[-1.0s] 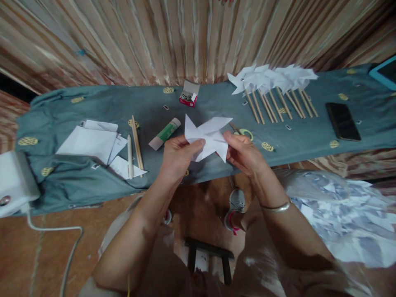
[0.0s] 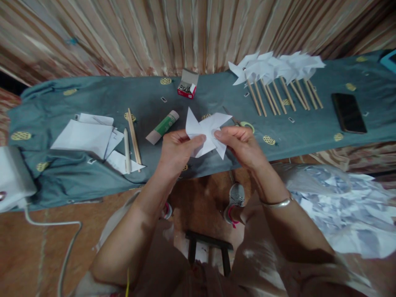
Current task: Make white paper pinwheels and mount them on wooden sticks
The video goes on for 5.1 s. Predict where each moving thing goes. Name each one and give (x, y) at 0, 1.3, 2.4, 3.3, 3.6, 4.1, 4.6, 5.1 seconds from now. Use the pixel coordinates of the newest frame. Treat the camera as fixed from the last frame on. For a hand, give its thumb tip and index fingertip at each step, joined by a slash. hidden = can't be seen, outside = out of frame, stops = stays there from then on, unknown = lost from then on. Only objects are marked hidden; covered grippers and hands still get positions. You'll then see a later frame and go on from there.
white paper pinwheel: (209, 133) (208, 136) (208, 137) (188, 125) (185, 122) (192, 126) (191, 125) (197, 127)
small metal thumbtack: hidden hidden hidden (215, 137) (215, 137) (220, 131) (227, 125) (200, 131)
left hand: (211, 137)/(205, 136) (210, 140)/(205, 138) (210, 140)/(205, 139) (189, 127)/(186, 125) (185, 124)/(182, 124) (193, 129)/(189, 127) (194, 127)/(189, 125) (199, 129)/(197, 127)
right hand: (214, 134)/(217, 145) (210, 137)/(219, 148) (208, 137)/(221, 149) (233, 136)/(229, 137) (226, 138)/(220, 139) (217, 139)/(212, 142) (225, 124)/(224, 127) (206, 134)/(201, 134)

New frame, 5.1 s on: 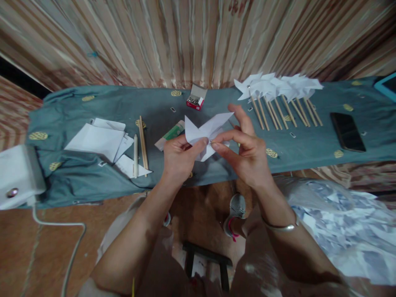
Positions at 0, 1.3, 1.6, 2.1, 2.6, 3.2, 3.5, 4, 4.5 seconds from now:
left hand: (209, 140)/(207, 138) (213, 141)/(209, 140) (215, 142)/(208, 141) (220, 145)/(210, 141) (218, 146)/(209, 144) (219, 147)/(210, 145) (217, 145)/(209, 143) stops
right hand: (214, 145)/(210, 144) (213, 147)/(213, 145) (211, 147)/(213, 147) (213, 147)/(216, 145) (213, 148)/(215, 135) (213, 151)/(215, 147) (212, 147)/(213, 141) stops

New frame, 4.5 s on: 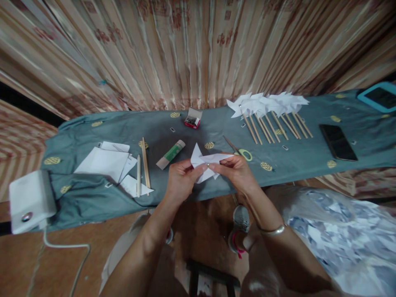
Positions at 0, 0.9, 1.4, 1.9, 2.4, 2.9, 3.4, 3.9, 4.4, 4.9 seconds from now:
white paper pinwheel: (208, 163) (209, 165) (209, 164) (208, 165) (207, 163) (206, 165) (204, 166) (200, 169) (198, 176) (210, 171)
small metal thumbtack: (208, 165) (209, 166) (210, 165) (209, 166) (207, 165) (207, 168) (204, 168) (200, 170) (198, 177) (211, 172)
left hand: (210, 166)/(206, 165) (209, 167)/(206, 169) (210, 165)/(207, 164) (211, 167)/(206, 165) (210, 166)/(205, 164) (211, 167)/(204, 166) (209, 167)/(203, 170) (205, 170)/(200, 171) (202, 177)/(199, 177) (149, 165)/(146, 156)
right hand: (207, 170)/(209, 164) (209, 169)/(215, 168) (209, 168)/(222, 171) (209, 169)/(211, 164) (206, 169)/(212, 167) (205, 169)/(212, 172) (204, 171)/(204, 169) (200, 173)/(199, 168) (197, 181)/(196, 173) (210, 174)/(211, 170)

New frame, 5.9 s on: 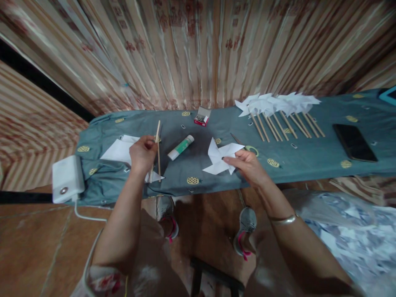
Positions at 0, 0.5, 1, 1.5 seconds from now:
white paper pinwheel: (222, 158) (241, 152) (238, 162) (218, 183)
small metal thumbtack: (222, 158) (242, 153) (240, 163) (219, 184)
wooden stick: (155, 146) (192, 150) (212, 201) (211, 194)
left hand: (155, 145)/(156, 139) (196, 145)/(194, 145) (216, 192)/(213, 191) (213, 200)/(212, 201)
right hand: (223, 159)/(224, 159) (244, 155)/(241, 153) (242, 164)/(238, 162) (219, 185)/(216, 186)

